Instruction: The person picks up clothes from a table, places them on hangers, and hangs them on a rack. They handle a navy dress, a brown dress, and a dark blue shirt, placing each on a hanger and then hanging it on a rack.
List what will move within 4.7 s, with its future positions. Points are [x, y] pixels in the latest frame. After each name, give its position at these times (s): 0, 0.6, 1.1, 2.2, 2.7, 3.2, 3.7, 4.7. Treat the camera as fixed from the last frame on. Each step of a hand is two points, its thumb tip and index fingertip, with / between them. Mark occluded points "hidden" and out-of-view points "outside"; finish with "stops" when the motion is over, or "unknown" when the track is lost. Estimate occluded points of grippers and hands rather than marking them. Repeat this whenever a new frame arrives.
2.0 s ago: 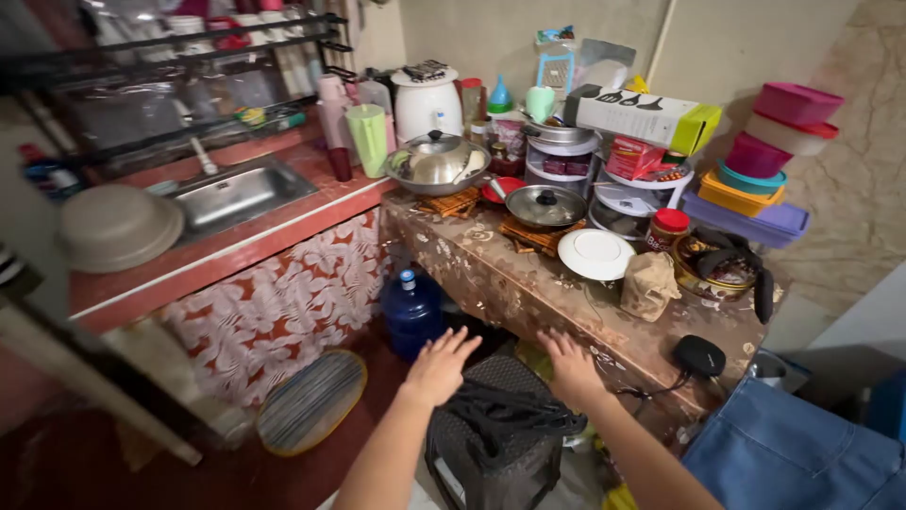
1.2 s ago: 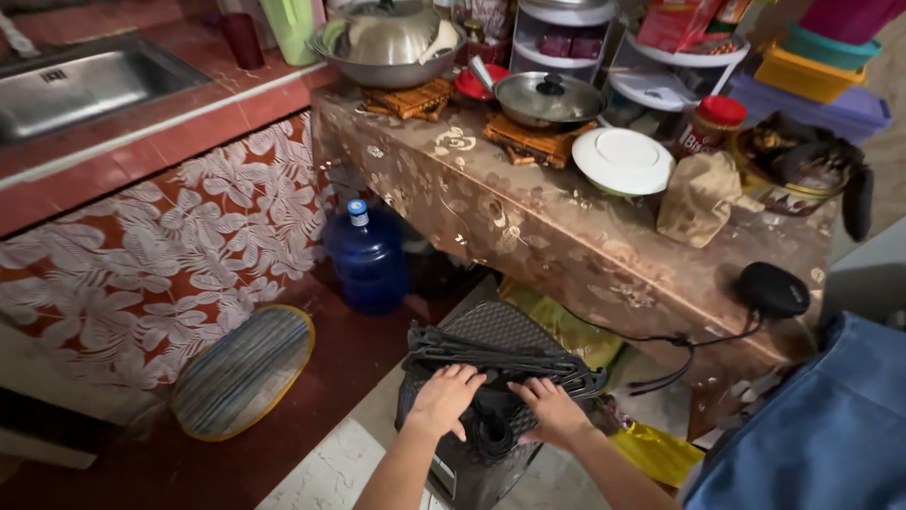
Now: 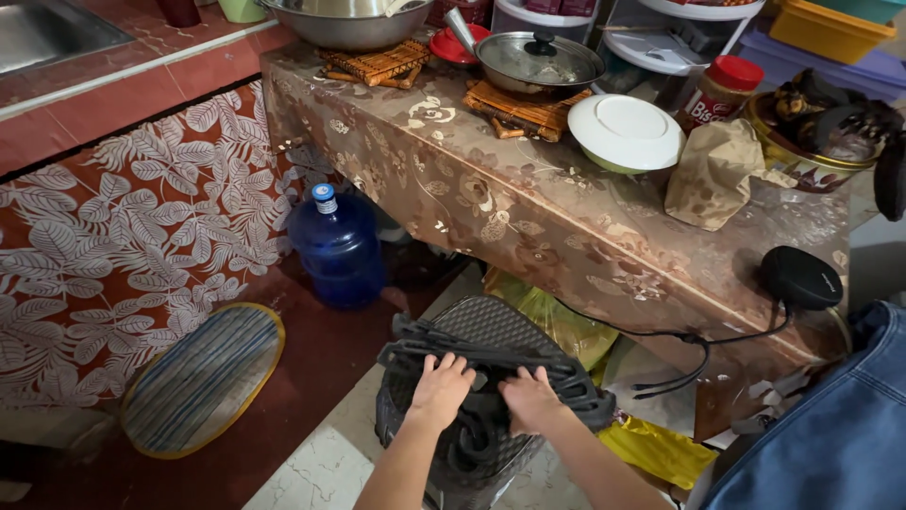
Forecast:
bundle of black hangers: [488, 371] [494, 391] [500, 387] outside outside outside outside outside
left hand: [456, 388]/[467, 377] [475, 408]/[472, 406] [491, 389]/[474, 326] outside unknown
right hand: [518, 438]/[505, 395] [523, 439]/[506, 419] [538, 453]/[550, 422] outside unknown

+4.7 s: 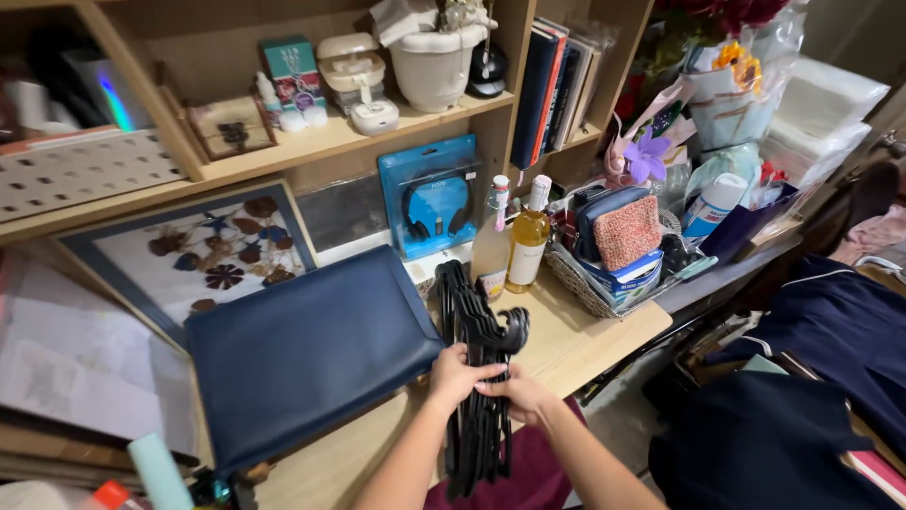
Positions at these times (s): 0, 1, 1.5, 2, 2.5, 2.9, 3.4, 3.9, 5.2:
bundle of black hangers: [476, 368] [484, 381] [480, 387] [481, 392] [481, 402] [465, 404] [453, 409] [445, 401] [445, 401]
black plastic hanger: hidden hidden hidden hidden hidden hidden [573, 420] [554, 395] [605, 400]
left hand: [500, 370]/[483, 357] [503, 367]/[481, 368] [493, 400]/[476, 382] [484, 395]/[472, 377] [479, 403]/[470, 387] [497, 445]/[442, 399] [471, 445]/[438, 400] [529, 464]/[534, 441] [510, 467]/[510, 445]
right hand: [478, 385]/[475, 369] [493, 382]/[528, 394] [544, 384]/[531, 403] [539, 407]/[554, 411] [522, 441]/[516, 432] [507, 435]/[496, 436] [579, 435]/[572, 439] [557, 421]/[554, 420] [628, 437]/[639, 439]

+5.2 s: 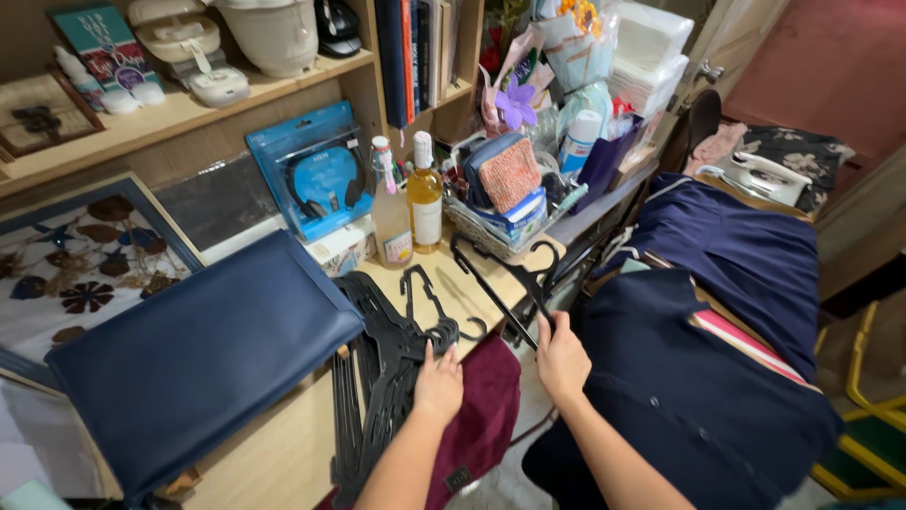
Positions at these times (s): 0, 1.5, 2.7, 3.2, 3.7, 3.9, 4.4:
black plastic hanger: [521, 295] [888, 275] [649, 182] [673, 123] [715, 192] [701, 191] [692, 184]
navy dress with white bow: [733, 255] [733, 255] [702, 261] [710, 243] [715, 251] [724, 257] [727, 277]
left hand: [459, 377]/[456, 361] [785, 289]/[755, 260] [614, 244]/[595, 261] [595, 206]/[580, 218] [647, 250]/[633, 239] [656, 226]/[648, 214] [715, 249]/[719, 249]
right hand: [542, 317]/[552, 318] outside [675, 191]/[667, 192] [687, 159]/[678, 155] [729, 201]/[716, 200] [727, 216]/[714, 215] [695, 208]/[680, 206]

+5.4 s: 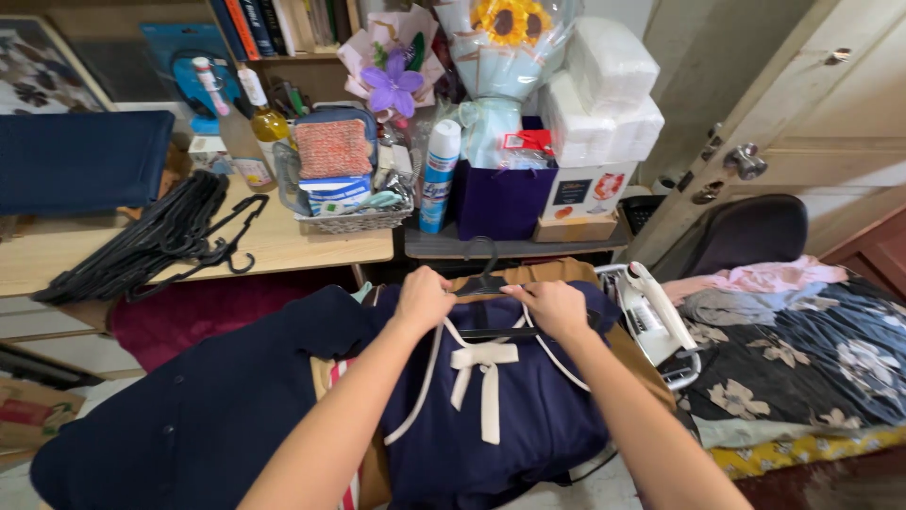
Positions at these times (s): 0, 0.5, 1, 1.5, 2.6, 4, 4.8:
black plastic hanger: [486, 295] [464, 258] [470, 258] [456, 244] outside hidden hidden
navy dress with white bow: [488, 411] [488, 410] [492, 424] [485, 459] outside outside outside
left hand: [444, 295]/[445, 294] [421, 276]/[403, 285] [424, 285]/[392, 278] [402, 281]/[374, 265] outside unknown
right hand: [504, 291]/[532, 303] [516, 303]/[530, 295] [551, 270]/[556, 261] [554, 242]/[556, 246] outside outside unknown

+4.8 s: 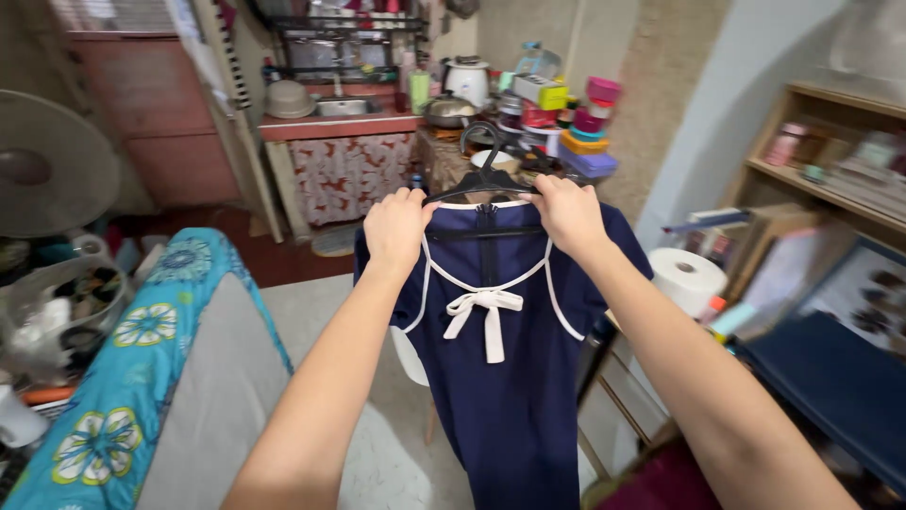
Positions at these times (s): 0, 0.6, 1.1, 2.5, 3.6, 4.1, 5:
black plastic hanger: [486, 187] [369, 123] [322, 74] outside outside outside outside
navy dress with white bow: [503, 371] [380, 292] [342, 221] [48, 189] outside outside outside
left hand: [436, 207]/[419, 204] [333, 141]/[317, 137] [290, 89]/[274, 83] outside outside outside outside
right hand: [523, 197]/[538, 194] [403, 133]/[415, 131] [346, 82]/[358, 83] outside outside outside outside

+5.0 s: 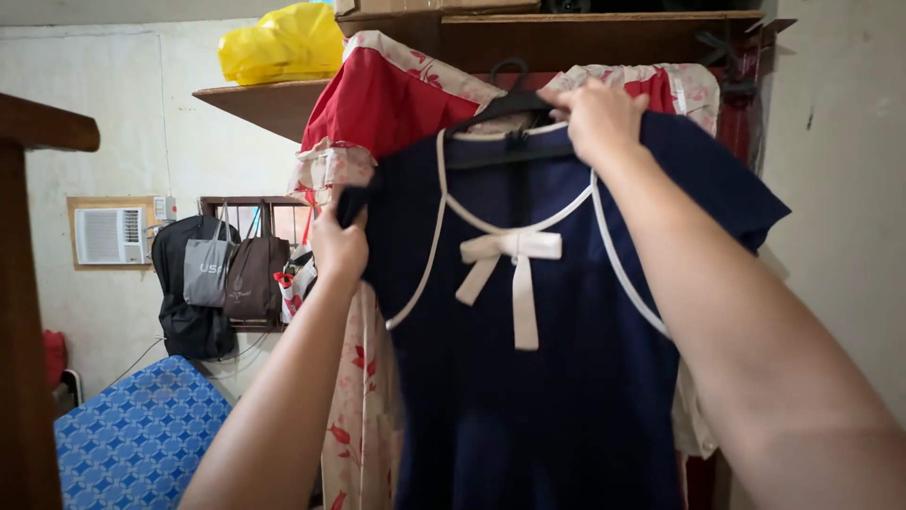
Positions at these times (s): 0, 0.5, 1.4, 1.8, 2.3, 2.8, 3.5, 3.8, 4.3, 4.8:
black plastic hanger: [517, 113] [541, 143] [527, 171] [538, 170] [527, 152] [516, 147] [516, 147] [516, 147] [516, 147] hidden
navy dress with white bow: [531, 347] [542, 358] [539, 350] [539, 344] [523, 373] [532, 378] stops
left hand: [364, 206]/[344, 198] [406, 239]/[380, 220] [450, 285]/[418, 283] [436, 259]/[410, 264] [432, 304]/[403, 291] [402, 377]/[378, 368] [480, 470]/[462, 417] [462, 480]/[439, 429] outside/[502, 483] outside/[512, 490]
right hand: [564, 101]/[544, 95] [575, 149]/[560, 133] [541, 210]/[598, 154] [557, 204]/[609, 172] [574, 168]/[589, 149] [554, 291]/[544, 255] [589, 503]/[568, 461] outside outside/[620, 479] outside/[599, 493]

